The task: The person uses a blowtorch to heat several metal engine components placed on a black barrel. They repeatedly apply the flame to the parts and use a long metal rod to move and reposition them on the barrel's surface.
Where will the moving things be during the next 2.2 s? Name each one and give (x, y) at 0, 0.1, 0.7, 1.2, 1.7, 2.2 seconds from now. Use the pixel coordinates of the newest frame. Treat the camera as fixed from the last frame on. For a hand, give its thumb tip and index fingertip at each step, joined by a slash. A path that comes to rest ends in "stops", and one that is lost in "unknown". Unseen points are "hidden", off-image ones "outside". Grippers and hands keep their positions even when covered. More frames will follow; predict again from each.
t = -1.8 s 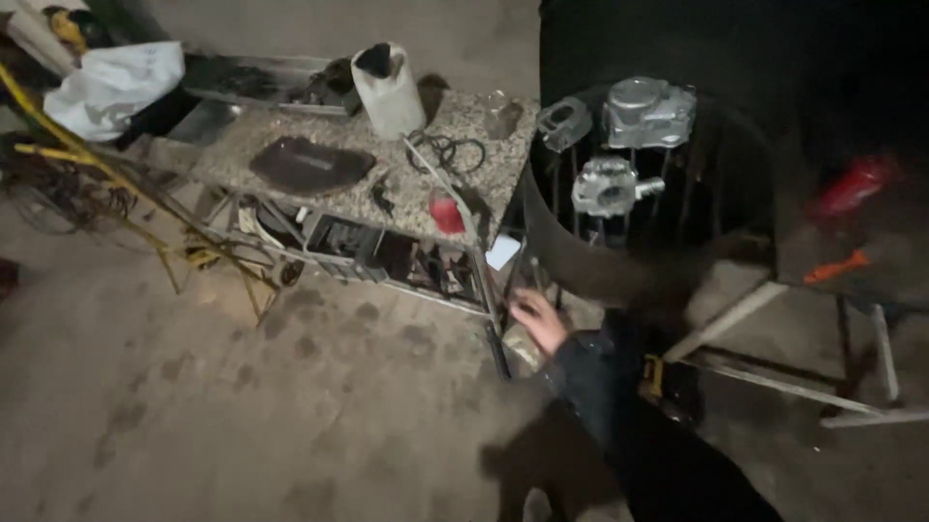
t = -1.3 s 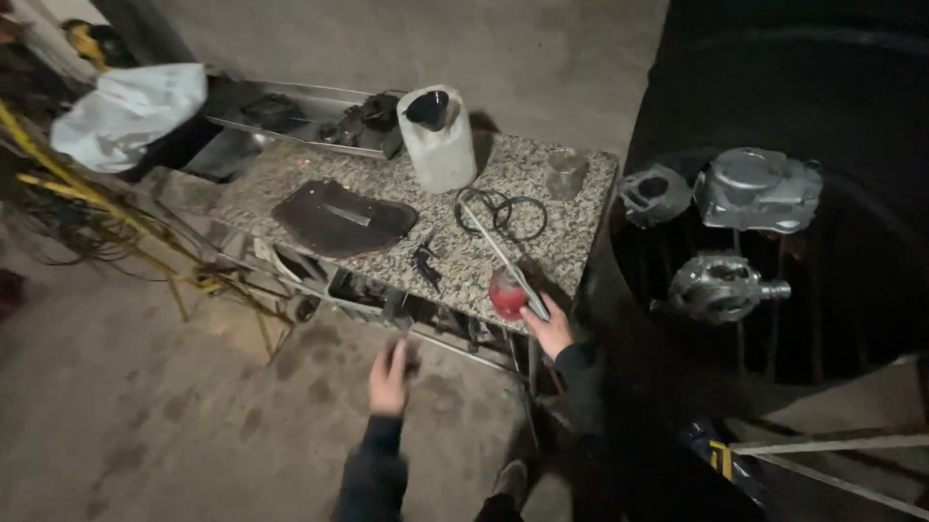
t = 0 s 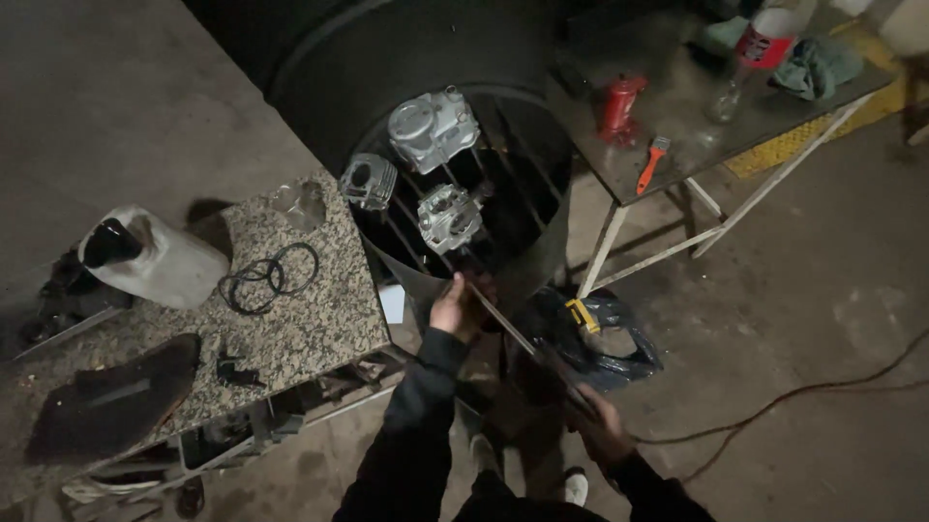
left hand: (457, 273)/(474, 275) (456, 268)/(473, 271) (490, 260)/(503, 266) stops

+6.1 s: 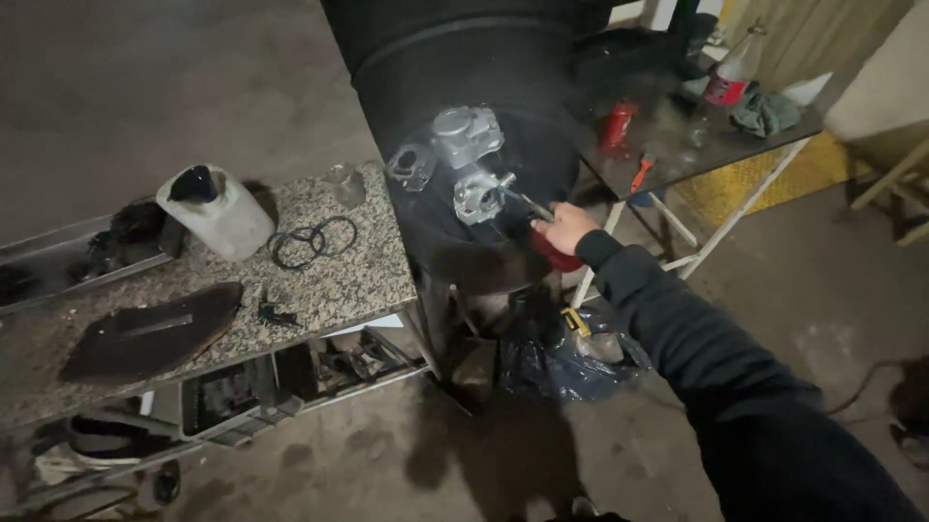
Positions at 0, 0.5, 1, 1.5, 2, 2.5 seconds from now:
long-nozzle spray gun with red canister: (544, 220) (537, 248) (561, 259) (539, 318) (524, 321) (509, 267)
right hand: (536, 226)/(545, 224) (530, 247)/(539, 252) (555, 265)/(565, 261) (554, 349)/(553, 336) (528, 362)/(530, 364) (502, 291)/(517, 283)

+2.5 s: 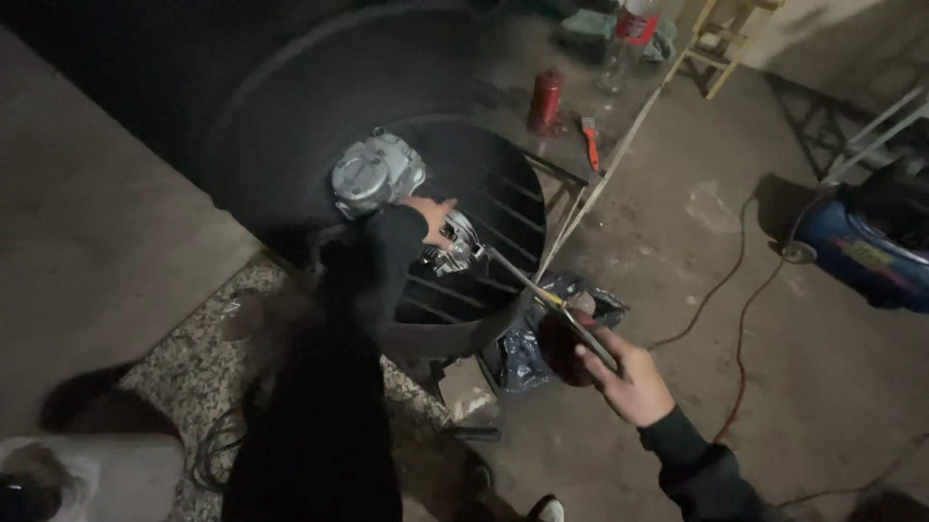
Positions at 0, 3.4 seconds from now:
long-nozzle spray gun with red canister: (566, 325) (537, 325)
left hand: (444, 252)/(450, 202) outside
right hand: (583, 357)/(583, 336) (540, 345)/(551, 320)

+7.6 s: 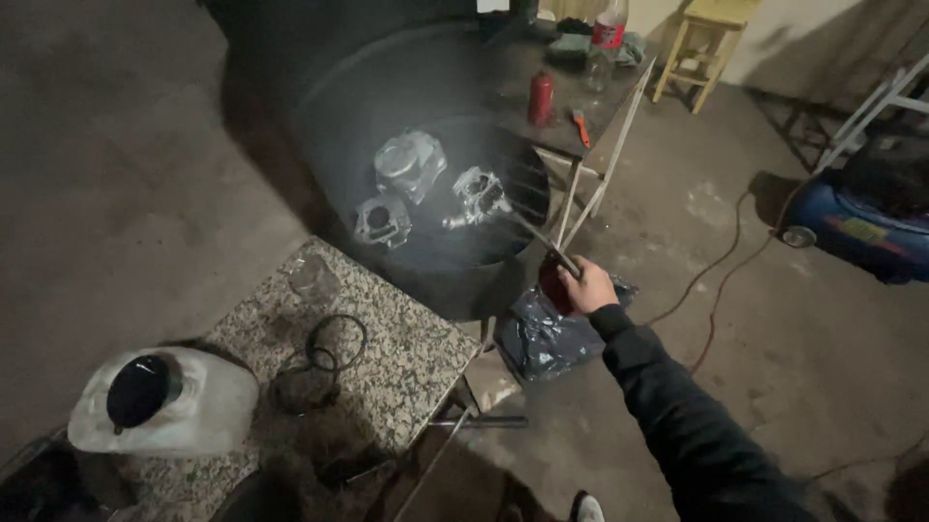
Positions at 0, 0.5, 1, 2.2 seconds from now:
long-nozzle spray gun with red canister: (556, 261) (557, 250) (571, 251) (610, 300)
right hand: (558, 266)/(564, 256) (564, 260)/(565, 247) (578, 271)/(579, 254) (653, 330)/(651, 333)

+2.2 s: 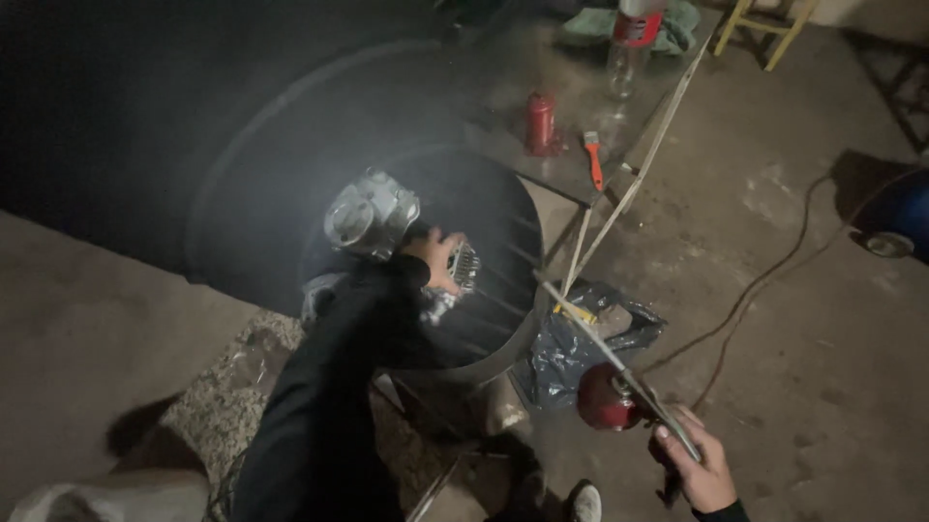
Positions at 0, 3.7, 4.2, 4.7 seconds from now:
long-nozzle spray gun with red canister: (615, 380) (484, 307) (481, 286) (490, 274)
silver finned cylinder head with pipe stub: (454, 271) (435, 274) stops
right hand: (665, 428)/(663, 427) (472, 323)/(489, 310) (451, 267)/(469, 255) (471, 271)/(486, 254)

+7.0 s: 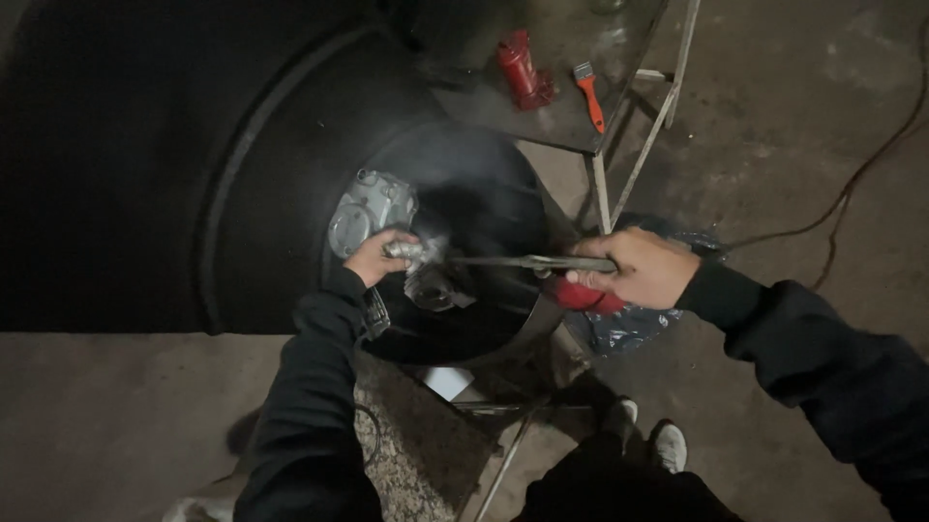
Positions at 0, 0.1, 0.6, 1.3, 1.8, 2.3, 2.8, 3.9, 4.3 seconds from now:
long-nozzle spray gun with red canister: (557, 270) (560, 266) (562, 263) (558, 277) (564, 287) (561, 294) (562, 295) (556, 321) (555, 324)
left hand: (408, 262)/(414, 243) (412, 259)/(417, 243) (405, 268)/(411, 244) (396, 285)/(404, 262) (392, 292)/(402, 266) (407, 282)/(413, 258) (404, 272)/(410, 246) (407, 264)/(413, 241) (407, 260)/(412, 237)
right hand: (573, 278)/(569, 263) (574, 278)/(567, 264) (576, 278)/(567, 259) (566, 293)/(608, 285) (565, 296)/(616, 291) (561, 304)/(615, 301) (573, 308)/(604, 306) (570, 338)/(563, 320) (569, 343)/(566, 328)

